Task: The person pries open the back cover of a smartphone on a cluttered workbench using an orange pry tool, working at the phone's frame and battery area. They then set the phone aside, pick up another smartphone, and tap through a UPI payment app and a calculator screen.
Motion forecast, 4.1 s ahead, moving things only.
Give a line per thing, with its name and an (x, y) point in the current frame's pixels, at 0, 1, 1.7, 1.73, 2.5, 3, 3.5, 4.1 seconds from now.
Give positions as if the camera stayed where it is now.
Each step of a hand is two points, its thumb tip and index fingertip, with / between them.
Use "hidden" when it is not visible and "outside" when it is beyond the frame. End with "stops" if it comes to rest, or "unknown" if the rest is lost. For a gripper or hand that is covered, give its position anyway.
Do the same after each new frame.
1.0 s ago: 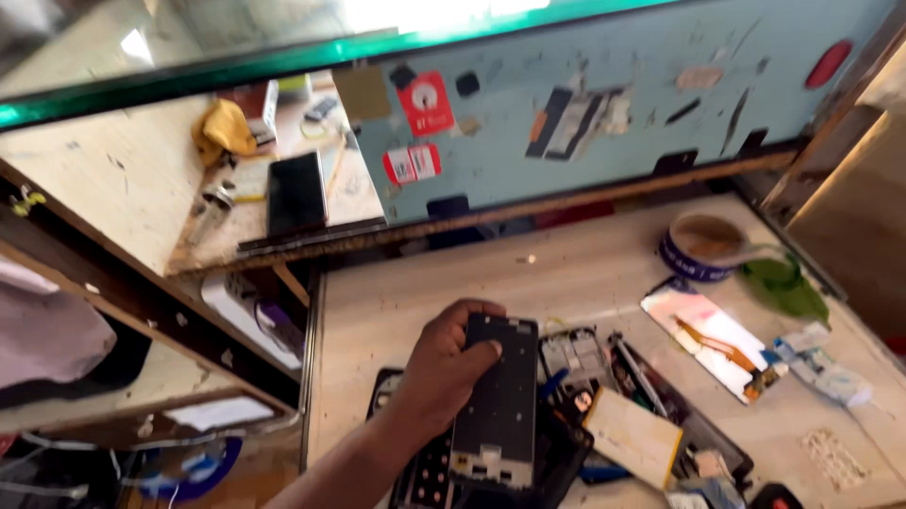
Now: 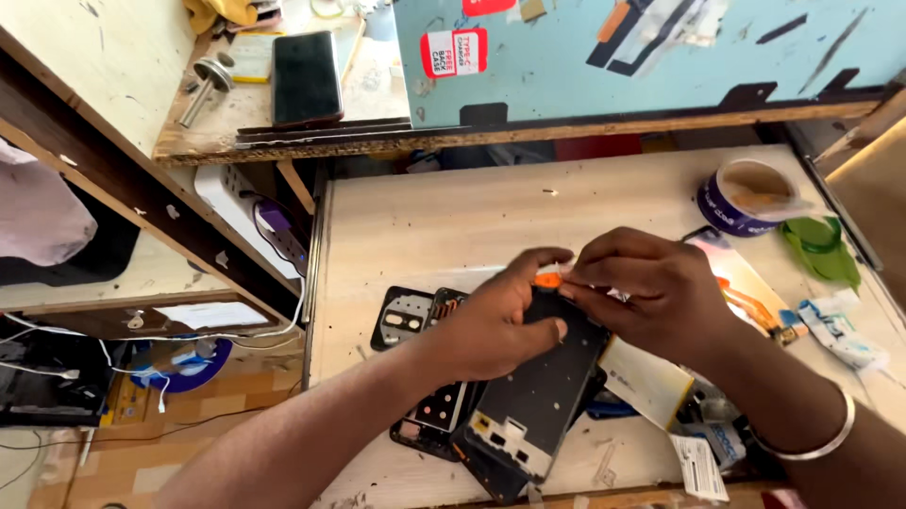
black phone display frame: (538, 385) (507, 306) (466, 256) (466, 258) (468, 260) (479, 267) (518, 309) hidden
orange pry tool: (578, 286) (577, 311) (554, 314) (553, 309) (579, 281) (589, 281) (624, 286) hidden
left hand: (559, 317)/(565, 248) (498, 255)/(499, 221) (451, 212)/(501, 231) (451, 214)/(503, 234) (469, 255)/(471, 221) (479, 252)/(489, 228) (531, 278)/(503, 226) (536, 250)/(491, 183)
right hand: (589, 295)/(589, 279) (577, 323)/(571, 314) (544, 323)/(537, 306) (546, 317)/(540, 302) (569, 293)/(553, 280) (593, 294)/(582, 281) (636, 171)/(667, 94) outside

